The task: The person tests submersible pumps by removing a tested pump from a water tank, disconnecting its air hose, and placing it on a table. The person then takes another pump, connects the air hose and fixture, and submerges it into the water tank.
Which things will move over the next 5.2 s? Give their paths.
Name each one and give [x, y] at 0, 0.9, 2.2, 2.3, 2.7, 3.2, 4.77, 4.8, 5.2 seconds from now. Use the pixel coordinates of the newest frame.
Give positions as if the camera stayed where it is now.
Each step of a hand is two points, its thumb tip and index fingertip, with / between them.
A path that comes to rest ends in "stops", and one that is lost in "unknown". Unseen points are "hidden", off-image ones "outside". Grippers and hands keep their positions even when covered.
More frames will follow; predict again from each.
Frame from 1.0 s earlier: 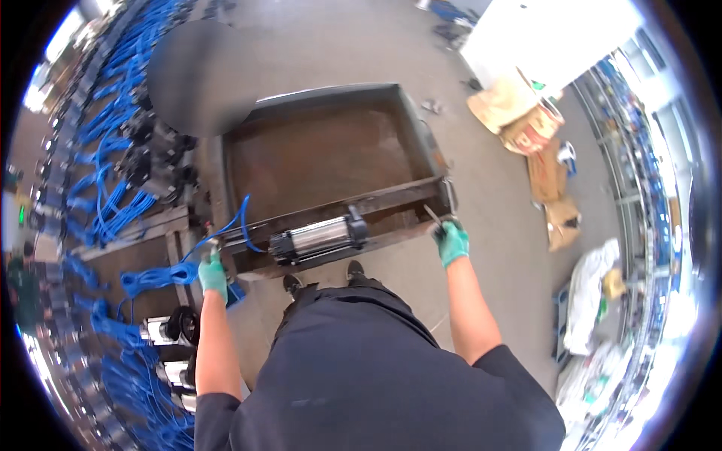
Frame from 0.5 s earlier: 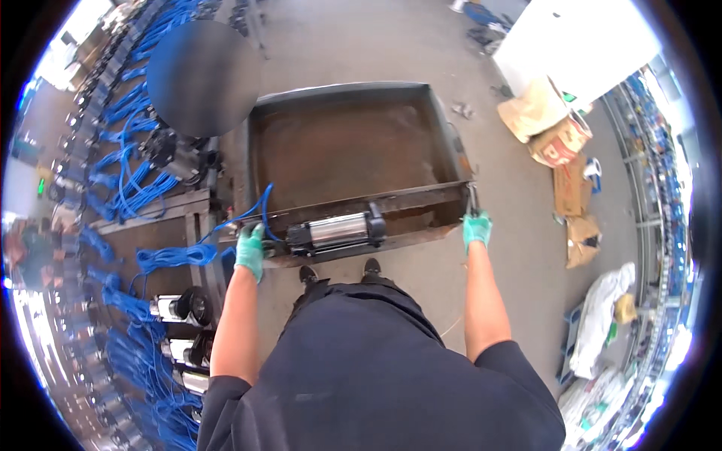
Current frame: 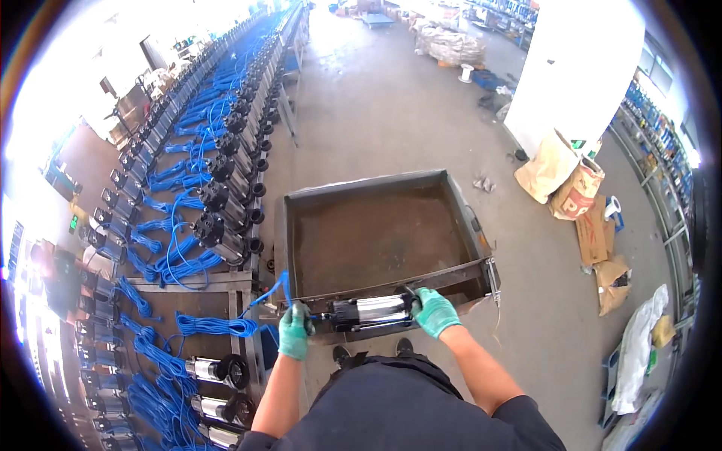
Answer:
steel and black submersible pump: [375, 310] [409, 300] [350, 318] [353, 318] [353, 319] [361, 317] [215, 333] stops
coiled blue power cable: [217, 326] [217, 326] [217, 326] [217, 326] [209, 335] [160, 321] [153, 320] [151, 315] [165, 319]
left hand: [298, 303]/[309, 309] [349, 285]/[364, 281] [286, 324]/[289, 324] [280, 326]/[281, 324] [250, 327]/[243, 329] [184, 341]/[185, 328] [175, 326]/[166, 321] [176, 321]/[168, 315] [310, 277]/[306, 284]
right hand: [417, 302]/[419, 290] [436, 303]/[430, 293] [381, 308]/[381, 301] [382, 305]/[384, 292] [387, 304]/[388, 285] [395, 310]/[387, 299] [420, 299]/[421, 298] [423, 296]/[424, 295] [443, 258]/[446, 258]

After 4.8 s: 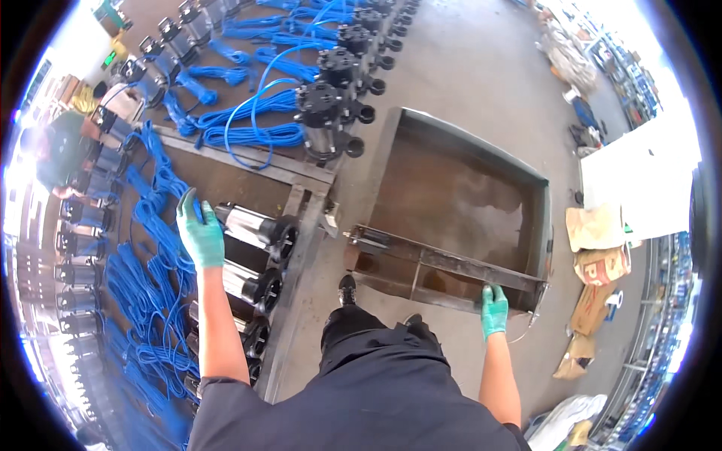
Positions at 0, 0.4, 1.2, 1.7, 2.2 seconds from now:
coiled blue power cable: [177, 189] [200, 202] hidden hidden hidden
rectangular metal water tank: [456, 210] [452, 217] [453, 207] [457, 179] [458, 148]
left hand: [209, 204]/[200, 193] [400, 214]/[388, 218] [393, 184]/[376, 192] [402, 149]/[385, 153] [416, 113]/[401, 117]
right hand: [487, 286]/[485, 284] [511, 259]/[512, 260] [507, 238]/[507, 241] [516, 200]/[515, 206] [525, 164]/[523, 171]

